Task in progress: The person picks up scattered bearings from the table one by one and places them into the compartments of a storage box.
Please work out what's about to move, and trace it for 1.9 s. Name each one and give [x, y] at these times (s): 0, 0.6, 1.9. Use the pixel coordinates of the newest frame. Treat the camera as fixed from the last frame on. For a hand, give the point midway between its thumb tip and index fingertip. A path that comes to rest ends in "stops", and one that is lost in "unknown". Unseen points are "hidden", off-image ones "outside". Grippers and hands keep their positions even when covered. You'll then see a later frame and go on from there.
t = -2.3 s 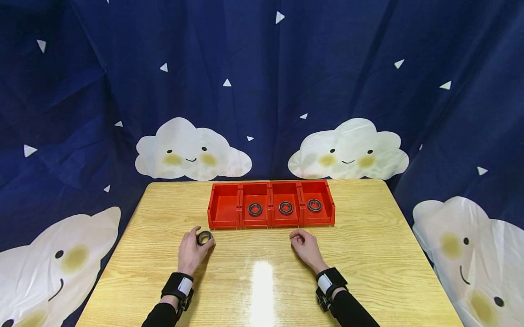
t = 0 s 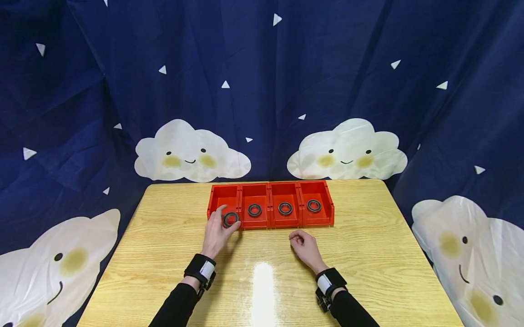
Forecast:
black ring bearing: [231, 219] [247, 216] [228, 190]
left hand: [236, 214] [253, 210] [233, 189]

